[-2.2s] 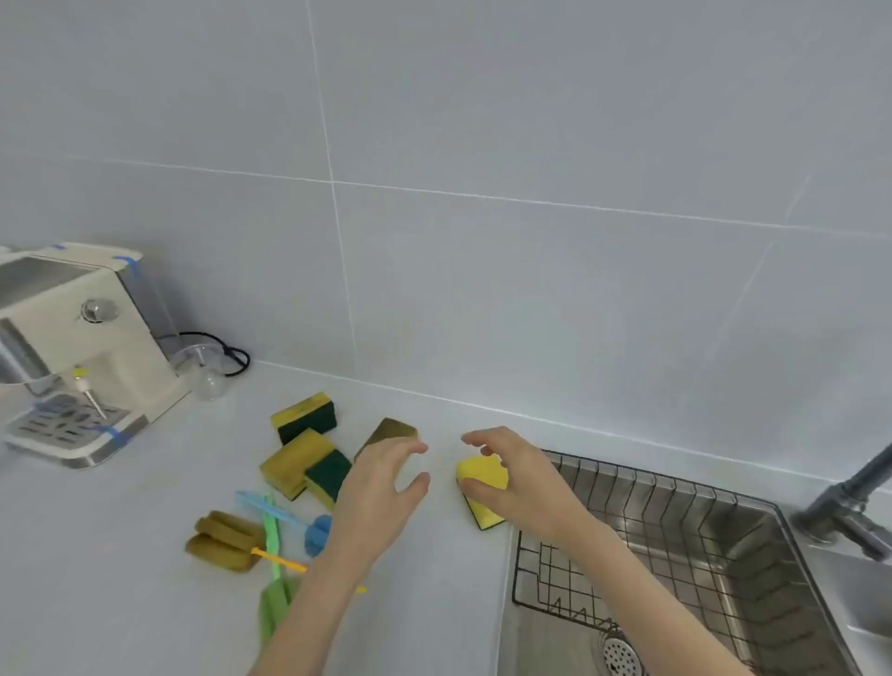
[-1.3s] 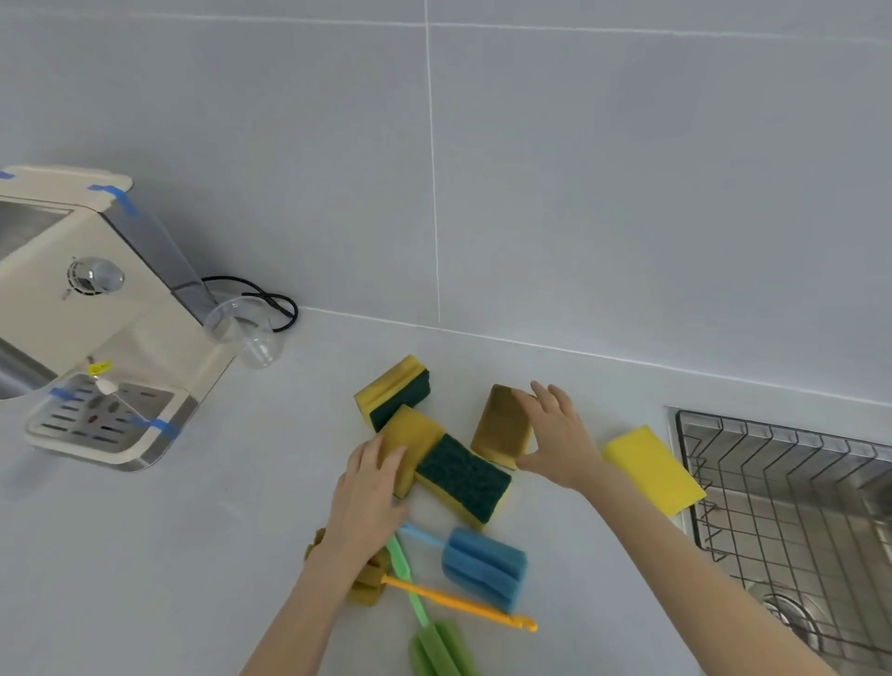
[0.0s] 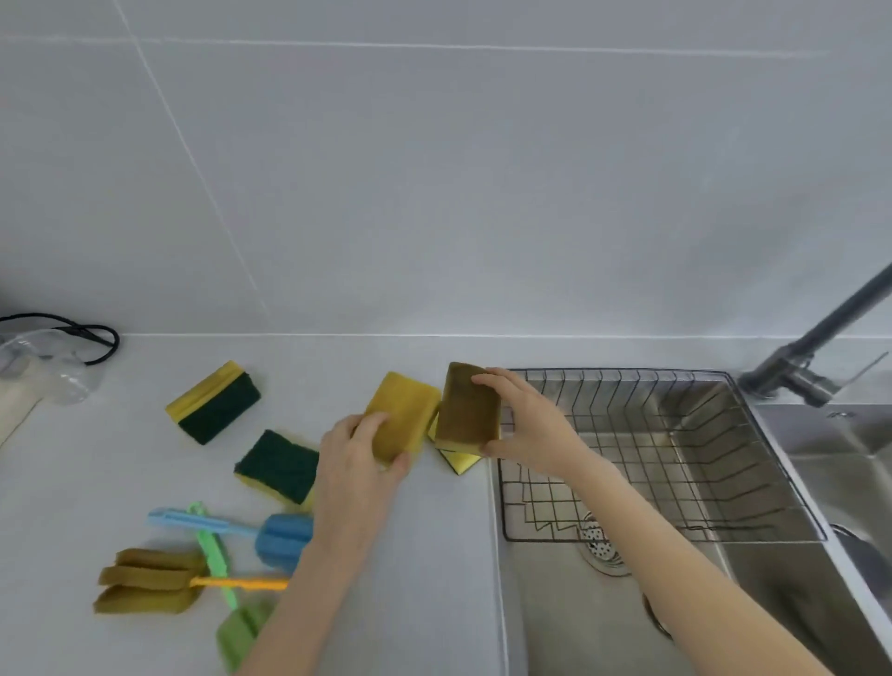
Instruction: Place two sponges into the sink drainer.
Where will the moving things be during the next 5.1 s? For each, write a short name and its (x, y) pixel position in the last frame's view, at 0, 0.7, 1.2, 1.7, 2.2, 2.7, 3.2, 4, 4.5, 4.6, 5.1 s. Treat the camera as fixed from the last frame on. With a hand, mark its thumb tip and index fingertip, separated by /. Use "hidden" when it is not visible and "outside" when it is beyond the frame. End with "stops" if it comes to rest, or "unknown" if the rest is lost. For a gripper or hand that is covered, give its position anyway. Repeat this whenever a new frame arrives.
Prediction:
dull yellow sponge: (400, 414) (558, 409) (546, 419) (542, 422) (545, 421) (539, 429) stops
brownish worn sponge: (468, 407) (607, 424) (587, 425) stops
dark-stained yellow and green sponge: (213, 403) (213, 403) (213, 403) (213, 403) (213, 403) (213, 403) (213, 403) (226, 400) (240, 409) (248, 420) (267, 434)
yellow and green sponge: (280, 468) (280, 468) (280, 468) (280, 468) (280, 468) (280, 468) (280, 468) (345, 454) stops
left hand: (406, 451)/(387, 411) (581, 428)/(546, 402) (571, 443)/(545, 430) (567, 465)/(550, 450) (569, 452)/(548, 435) (449, 430)/(467, 412) (222, 458)/(208, 421) (195, 426)/(192, 403) (220, 457)/(212, 428) (242, 474)/(235, 441) (281, 470)/(263, 444)
right hand: (481, 449)/(473, 375) (623, 457)/(604, 399) (602, 451)/(582, 401) (599, 456)/(581, 403) (600, 458)/(582, 400) (497, 427)/(486, 415) (271, 477)/(277, 443) (364, 434)/(353, 446) (339, 462)/(348, 437) (339, 460)/(348, 435) (317, 486)/(343, 435)

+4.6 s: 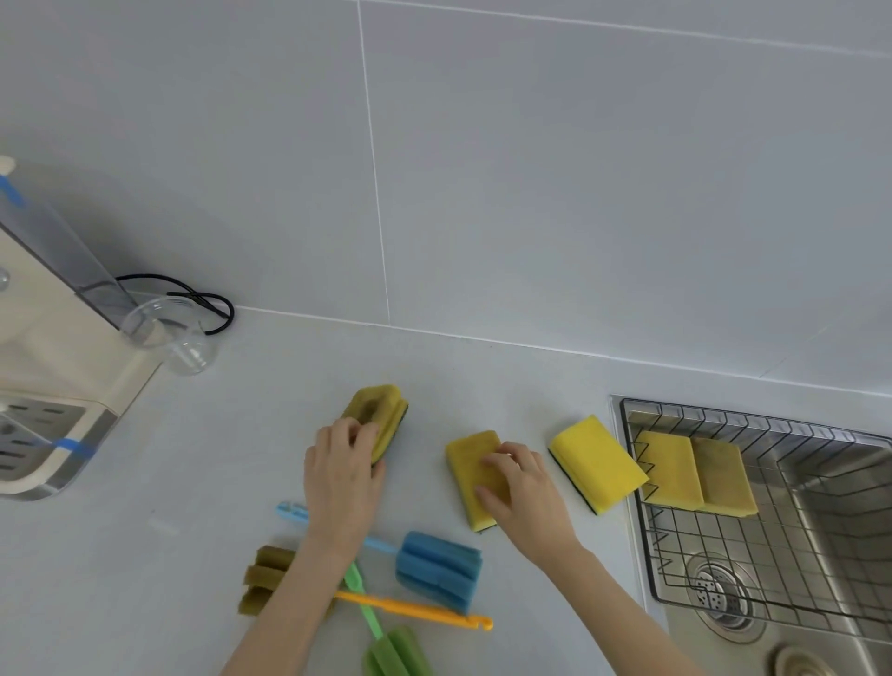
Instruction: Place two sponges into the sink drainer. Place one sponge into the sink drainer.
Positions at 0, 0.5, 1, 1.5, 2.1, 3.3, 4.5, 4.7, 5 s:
dark-stained yellow and green sponge: (374, 421) (392, 438) (472, 426) (701, 440) (688, 449) (682, 456) stops
yellow and green sponge: (478, 478) (481, 475) (534, 445) (781, 464) (747, 462) stops
bright yellow sponge: (599, 464) (599, 464) (599, 464) (599, 464) (599, 464) (604, 462) (834, 478) (798, 484) (778, 484)
left hand: (373, 481)/(371, 446) (412, 483)/(395, 451) (507, 461)/(479, 431) (756, 488)/(726, 455) (732, 481)/(703, 457) (623, 510)/(577, 429) (650, 513)/(649, 471) stops
right hand: (477, 483)/(483, 455) (462, 511)/(480, 455) (519, 475)/(547, 428) (768, 496)/(796, 451) (739, 485)/(756, 449) (660, 569)/(640, 521) (821, 486)/(857, 466) (788, 488)/(820, 473) (778, 495)/(799, 476)

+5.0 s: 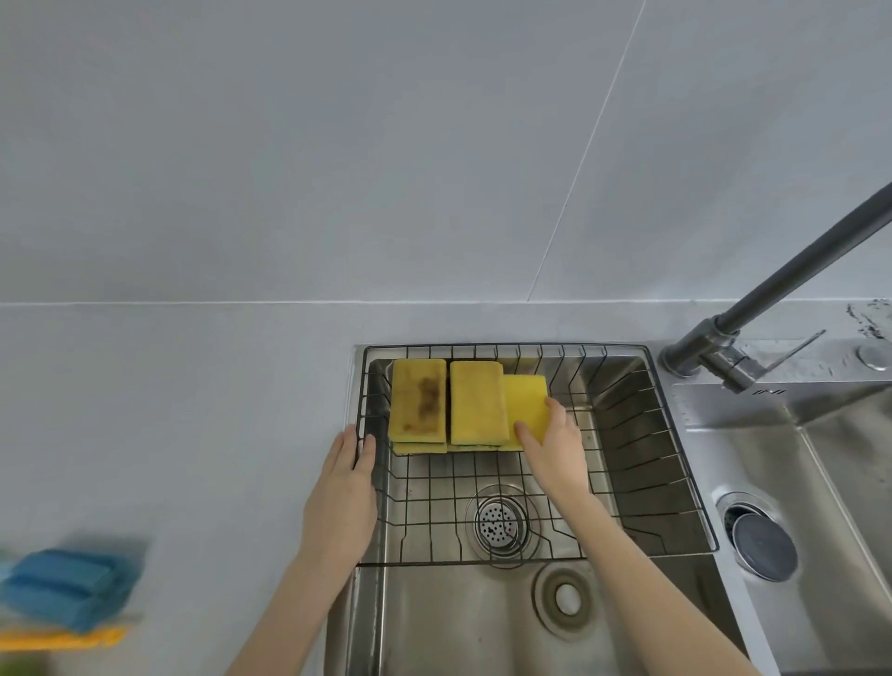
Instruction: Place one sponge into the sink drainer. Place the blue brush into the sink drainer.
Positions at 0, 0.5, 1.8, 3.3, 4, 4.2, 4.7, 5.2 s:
blue sponge brush: (35, 583) (35, 583) (24, 551) (504, 477) (507, 468) (507, 469) (508, 467) (499, 470)
left hand: (358, 470)/(365, 422) (359, 468)/(364, 420) outside (442, 479)/(440, 465) (447, 465)/(442, 458) (446, 468)/(443, 456) (439, 471)/(440, 457) (111, 562)/(111, 529)
right hand: (520, 423)/(550, 399) (458, 424)/(450, 402) (40, 578)/(43, 537) (548, 486)/(545, 457) (552, 494)/(553, 462) (552, 493)/(551, 458) (548, 498)/(553, 454) (183, 543)/(164, 512)

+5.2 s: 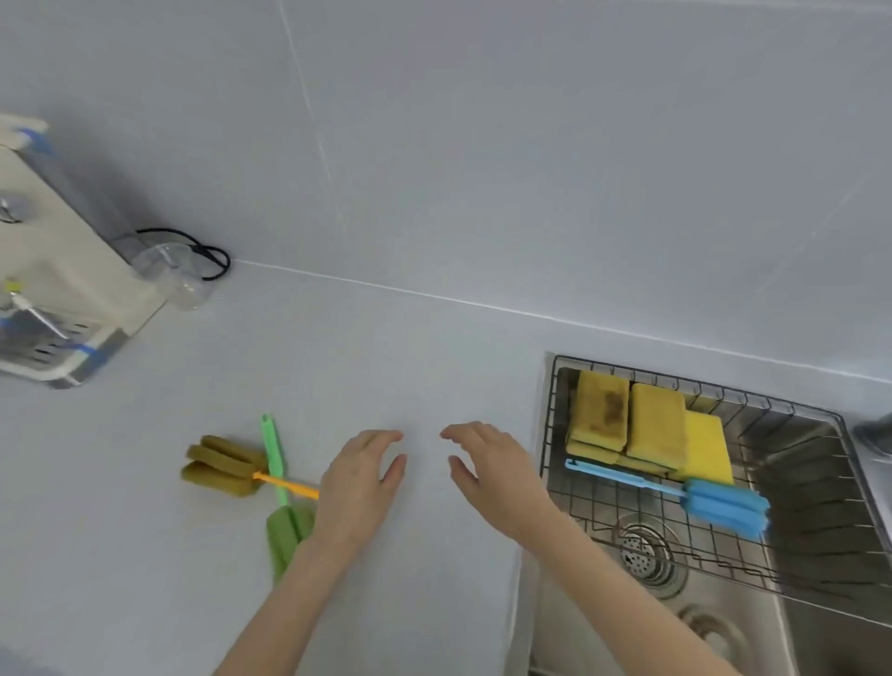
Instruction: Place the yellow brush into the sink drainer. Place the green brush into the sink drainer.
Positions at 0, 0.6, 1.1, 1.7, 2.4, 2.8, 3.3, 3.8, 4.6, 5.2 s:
yellow brush with orange handle: (272, 479) (280, 476) (385, 417) (638, 476) (636, 519) (635, 521) (645, 523) stops
green sponge brush: (283, 505) (283, 505) (283, 505) (283, 505) (283, 505) (283, 505) (283, 505) (283, 505) (326, 479) (650, 462)
left hand: (399, 454)/(398, 432) (225, 487)/(243, 458) (339, 434)/(348, 392) (613, 476)/(612, 438) (618, 507)/(615, 478) (615, 513)/(610, 485) (610, 503)/(623, 464) (367, 448)/(362, 417) (325, 456)/(321, 445) (615, 441)/(621, 420)
right hand: (453, 453)/(441, 428) (326, 485)/(325, 487) (475, 492)/(448, 463) (735, 556)/(711, 514) (702, 528)/(695, 531) (709, 530)/(695, 530) (689, 501)/(670, 499) (455, 452)/(447, 433) (384, 460)/(384, 451) (678, 505)/(667, 459)

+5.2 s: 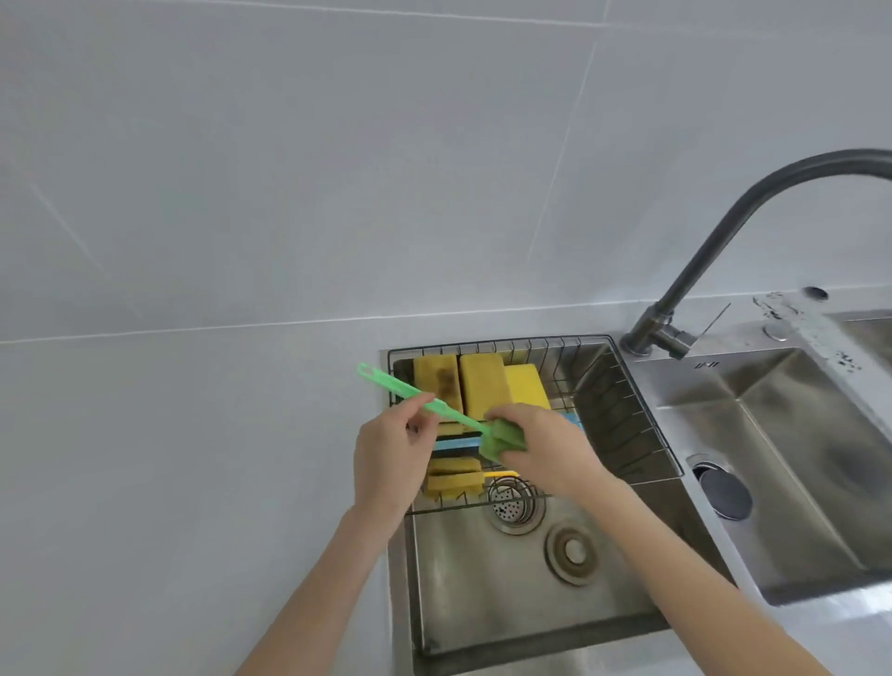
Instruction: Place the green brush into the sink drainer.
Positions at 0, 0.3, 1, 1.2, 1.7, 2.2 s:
green sponge brush: (468, 422) (563, 434) (564, 453) (555, 450) (524, 456) (525, 455)
left hand: (433, 414)/(435, 394) (500, 446)/(495, 425) (505, 451)/(501, 443) (491, 441)/(489, 425) (463, 447)/(458, 432) (462, 440)/(457, 438)
right hand: (498, 450)/(482, 414) (610, 433)/(575, 405) (598, 463)/(584, 440) (584, 460)/(572, 432) (552, 459)/(542, 437) (550, 458)/(539, 437)

